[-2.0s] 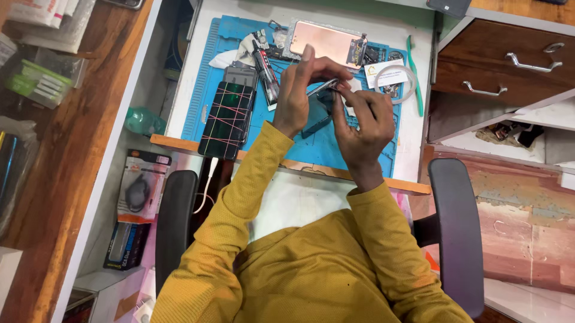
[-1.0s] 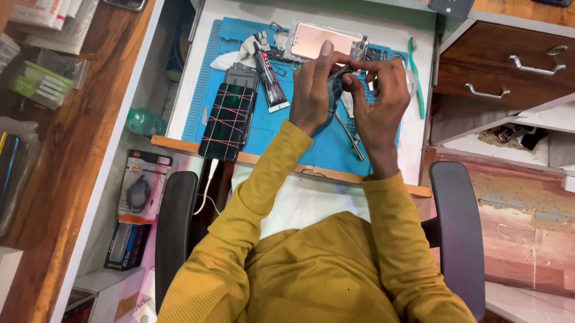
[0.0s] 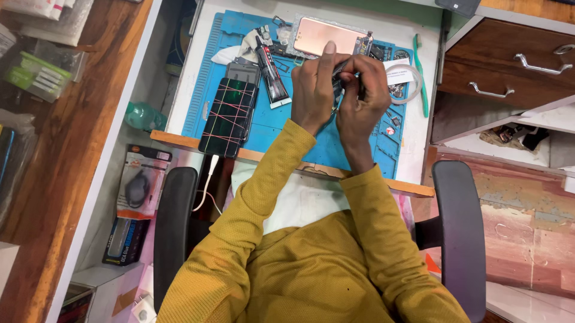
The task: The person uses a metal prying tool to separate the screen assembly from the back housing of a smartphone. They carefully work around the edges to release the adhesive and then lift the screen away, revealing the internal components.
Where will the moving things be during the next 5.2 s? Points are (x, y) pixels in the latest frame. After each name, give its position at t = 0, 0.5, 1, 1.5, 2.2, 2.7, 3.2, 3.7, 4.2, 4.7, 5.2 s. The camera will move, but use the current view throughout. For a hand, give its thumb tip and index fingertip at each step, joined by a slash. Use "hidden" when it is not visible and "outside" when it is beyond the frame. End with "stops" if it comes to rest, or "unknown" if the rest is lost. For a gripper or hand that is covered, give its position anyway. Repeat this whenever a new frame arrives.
black smartphone: (337, 90) (323, 106) (320, 103) (324, 105) (339, 105) (321, 127) (327, 131) (336, 124) (326, 120) (342, 121) (341, 115)
left hand: (328, 47)/(346, 59) (318, 50)/(335, 59) (314, 53)/(336, 59) (321, 53)/(330, 64) (336, 71)/(359, 85) (344, 90)/(353, 91) (355, 102)/(360, 95) (350, 91)/(351, 91) (335, 90)/(354, 84) (351, 101)/(359, 87) (343, 94)/(353, 80)
right hand: (349, 70)/(347, 64) (341, 79)/(334, 72) (333, 77)/(331, 74) (341, 82)/(330, 74) (380, 72)/(366, 109) (346, 98)/(335, 114) (353, 108)/(341, 122) (355, 108)/(333, 129) (335, 104)/(321, 122) (342, 113)/(332, 131) (345, 110)/(331, 127)

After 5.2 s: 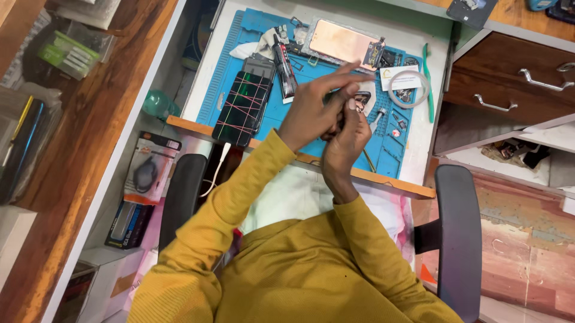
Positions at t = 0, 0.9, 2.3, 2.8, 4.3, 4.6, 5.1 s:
black smartphone: (350, 109) (340, 106) (337, 106) (332, 110) (338, 106) stops
left hand: (354, 88)/(365, 76) (323, 99)/(336, 88) (317, 94)/(329, 75) (320, 97)/(326, 78) (325, 76)/(361, 73) (324, 77)/(356, 63) (327, 74)/(361, 75)
right hand: (355, 106)/(339, 122) (355, 99)/(337, 113) (353, 95)/(343, 115) (349, 91)/(330, 115) (358, 68)/(355, 60) (366, 70)/(357, 64) (360, 68)/(353, 58)

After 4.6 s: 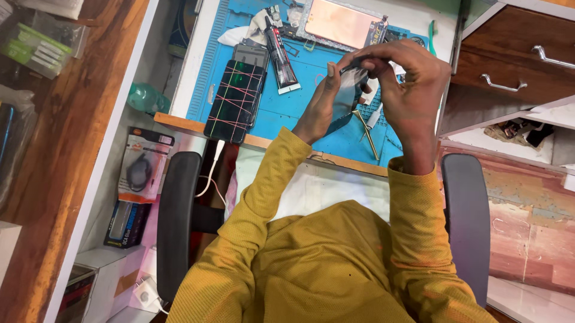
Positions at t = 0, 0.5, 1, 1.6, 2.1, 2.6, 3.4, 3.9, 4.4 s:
black smartphone: (345, 97) (345, 98) (348, 96) (349, 95) (356, 100) (356, 97) (340, 104) (344, 167) (336, 196)
thin metal prying tool: hidden hidden hidden hidden hidden hidden (321, 58) (316, 101) (332, 113)
left hand: (328, 69)/(361, 51) (331, 66)/(367, 64) (332, 62)/(368, 76) (333, 67)/(358, 64) (342, 68)/(370, 78) (341, 66)/(373, 77) (300, 57)/(363, 61) (286, 94)/(361, 85) (307, 105)/(362, 113)
right hand: (376, 61)/(365, 55) (369, 59)/(362, 49) (365, 53)/(352, 53) (364, 56)/(354, 50) (378, 61)/(361, 64) (371, 54)/(362, 58) (382, 10)/outside unknown

